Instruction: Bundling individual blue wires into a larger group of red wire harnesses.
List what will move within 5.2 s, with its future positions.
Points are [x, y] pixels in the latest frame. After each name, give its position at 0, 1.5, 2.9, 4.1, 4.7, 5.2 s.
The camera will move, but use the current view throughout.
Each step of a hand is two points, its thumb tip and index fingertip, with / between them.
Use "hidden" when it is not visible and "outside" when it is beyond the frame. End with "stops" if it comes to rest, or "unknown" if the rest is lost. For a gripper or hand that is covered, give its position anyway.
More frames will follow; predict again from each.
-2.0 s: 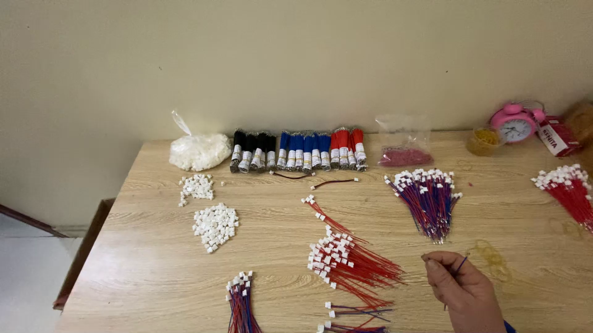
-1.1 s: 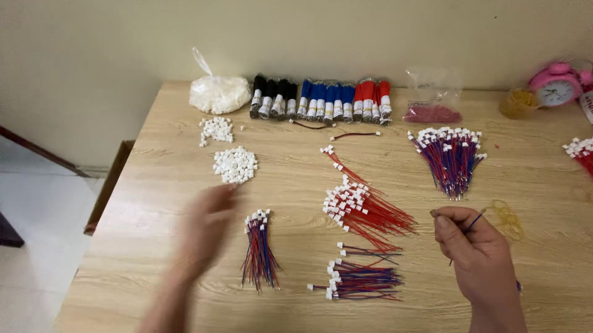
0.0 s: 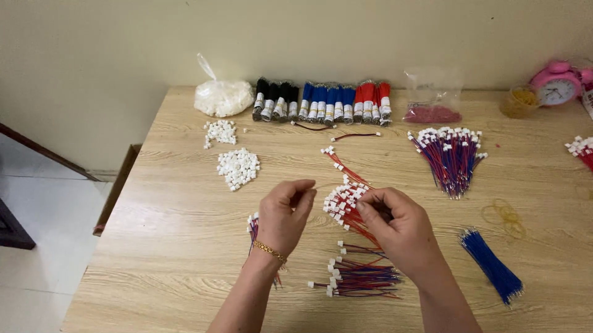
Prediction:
single blue wire: [382, 211] [371, 230] hidden hidden [379, 233] [370, 234]
bunch of red-and-blue wire harnesses: [361, 277] [361, 277] [365, 278] [259, 250] [235, 245] [235, 245]
red wire with white connector: hidden [347, 227] [367, 249] hidden hidden hidden
left hand: [314, 194]/[316, 185] [342, 228]/[346, 220] [345, 247]/[349, 243] [260, 241]/[267, 246] [353, 241]/[352, 238] [345, 238]/[343, 236]
right hand: [362, 208]/[361, 206] [357, 229]/[358, 233] [385, 230]/[380, 230] [357, 247]/[356, 245] [377, 236]/[374, 230] [368, 236]/[365, 230]

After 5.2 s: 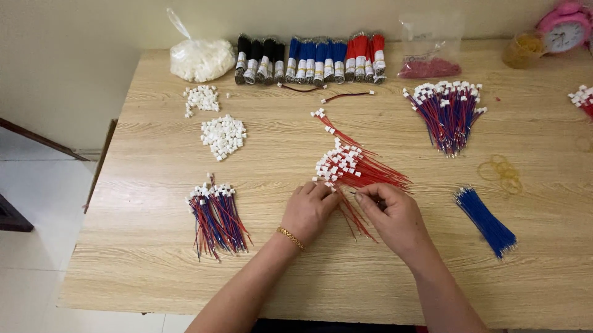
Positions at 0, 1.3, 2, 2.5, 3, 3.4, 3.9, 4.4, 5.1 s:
small bunch of blue wires: hidden hidden hidden hidden [478, 202] [506, 193] [506, 178] [440, 200] [423, 210]
red wire with white connector: [347, 215] [349, 206] [348, 202] [348, 214] [346, 247] stops
left hand: [338, 202]/[336, 200] [333, 193]/[337, 183] [339, 198]/[342, 187] [325, 213]/[327, 206] [319, 229]/[322, 223] [316, 227]/[316, 209] [321, 190]/[324, 185] [327, 201]/[329, 192] [319, 180]/[316, 174]
right hand: [361, 198]/[358, 192] [351, 192]/[351, 193] [352, 198]/[355, 201] [364, 201]/[363, 199] [478, 197]/[485, 196] [508, 193]/[508, 192] [510, 184]/[507, 177] [434, 199]/[434, 196] [417, 214]/[420, 216]

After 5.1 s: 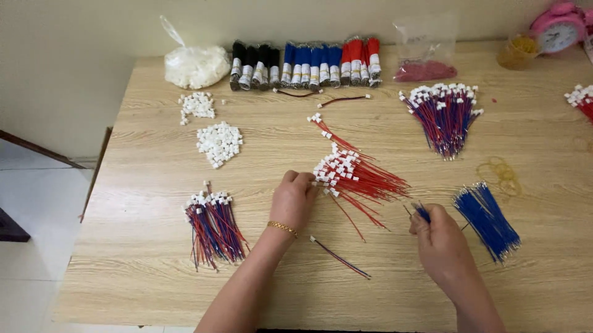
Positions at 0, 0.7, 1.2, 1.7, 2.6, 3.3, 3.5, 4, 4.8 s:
small bunch of blue wires: [423, 214] [502, 230] [496, 238] [494, 241] [520, 226] [367, 206] [362, 207] [357, 206] [357, 205]
red wire with white connector: [324, 188] [338, 190] [345, 196] [351, 204] [353, 204] [347, 215] [341, 210] stops
left hand: [317, 185]/[314, 179] [319, 191]/[318, 185] [321, 196]/[321, 191] [328, 202]/[329, 198] [335, 206]/[336, 201] [334, 212]/[335, 205] [333, 211]/[334, 201] stops
right hand: [416, 217]/[419, 220] [492, 229]/[489, 227] [481, 236]/[489, 238] [481, 240]/[488, 250] [507, 227]/[506, 247] [355, 209]/[359, 209] [350, 211]/[354, 210] [347, 209]/[352, 212] [344, 208]/[350, 211]

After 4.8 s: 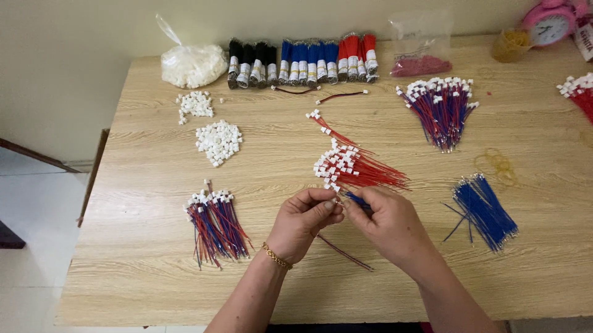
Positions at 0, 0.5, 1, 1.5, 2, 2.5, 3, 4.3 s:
small bunch of blue wires: [359, 201] [360, 201] [354, 211] [382, 185] [359, 196] [356, 200] [363, 207] [358, 206]
red wire with white connector: [340, 203] [346, 204] [347, 211] [358, 235] stops
red wire with white connector: hidden hidden hidden hidden [335, 191] [342, 201] [346, 206] [337, 204]
right hand: [346, 203]/[352, 207] [350, 202]/[356, 205] [344, 214]/[346, 216] [383, 194]/[381, 198] [359, 204]/[354, 200] [356, 204]/[351, 202] [350, 213]/[350, 211] [349, 207]/[348, 203]

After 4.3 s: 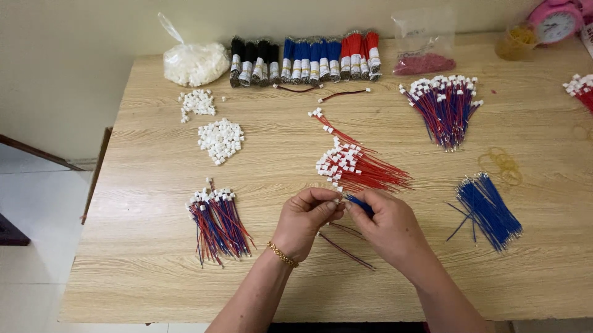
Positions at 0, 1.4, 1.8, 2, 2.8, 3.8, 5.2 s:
small bunch of blue wires: [359, 204] [361, 205] [400, 186] [390, 179] [365, 195] [369, 201] [383, 183]
red wire with white connector: [339, 203] [345, 205] [359, 227] stops
red wire with white connector: hidden hidden hidden [343, 187] [349, 192] [347, 202] [355, 223]
left hand: [335, 204]/[336, 195] [343, 209]/[344, 200] [331, 214]/[331, 207] [342, 197]/[342, 189] [346, 196]/[346, 190] [341, 190]/[348, 195] [337, 189]/[335, 184]
right hand: [351, 206]/[350, 202] [352, 206]/[353, 205] [391, 190]/[380, 195] [390, 184]/[380, 190] [363, 200]/[358, 202] [356, 201]/[359, 200] [376, 188]/[374, 193]

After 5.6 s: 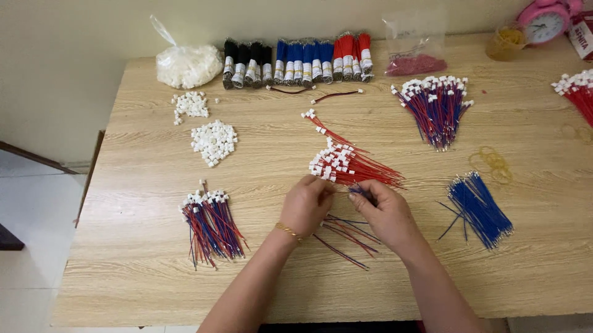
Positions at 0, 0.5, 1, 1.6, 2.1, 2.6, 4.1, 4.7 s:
small bunch of blue wires: [361, 193] [359, 197] [361, 198] [358, 201] [359, 201] [354, 205] [359, 195] [365, 196]
red wire with white connector: [341, 191] [343, 195] [340, 199] [339, 200] [340, 199] [339, 200] [348, 212] [348, 212]
left hand: [331, 196]/[333, 191] [340, 198]/[339, 193] [334, 201]/[339, 191] [335, 200]/[340, 189] [335, 199]/[339, 188] [338, 204]/[340, 194] [343, 199]/[343, 190] [335, 196]/[341, 187]
right hand: [354, 195]/[351, 189] [347, 202]/[346, 197] [352, 199]/[352, 194] [347, 206]/[350, 201] [347, 202]/[351, 199] [344, 205]/[348, 202] [351, 198]/[350, 193] [351, 198]/[352, 194]

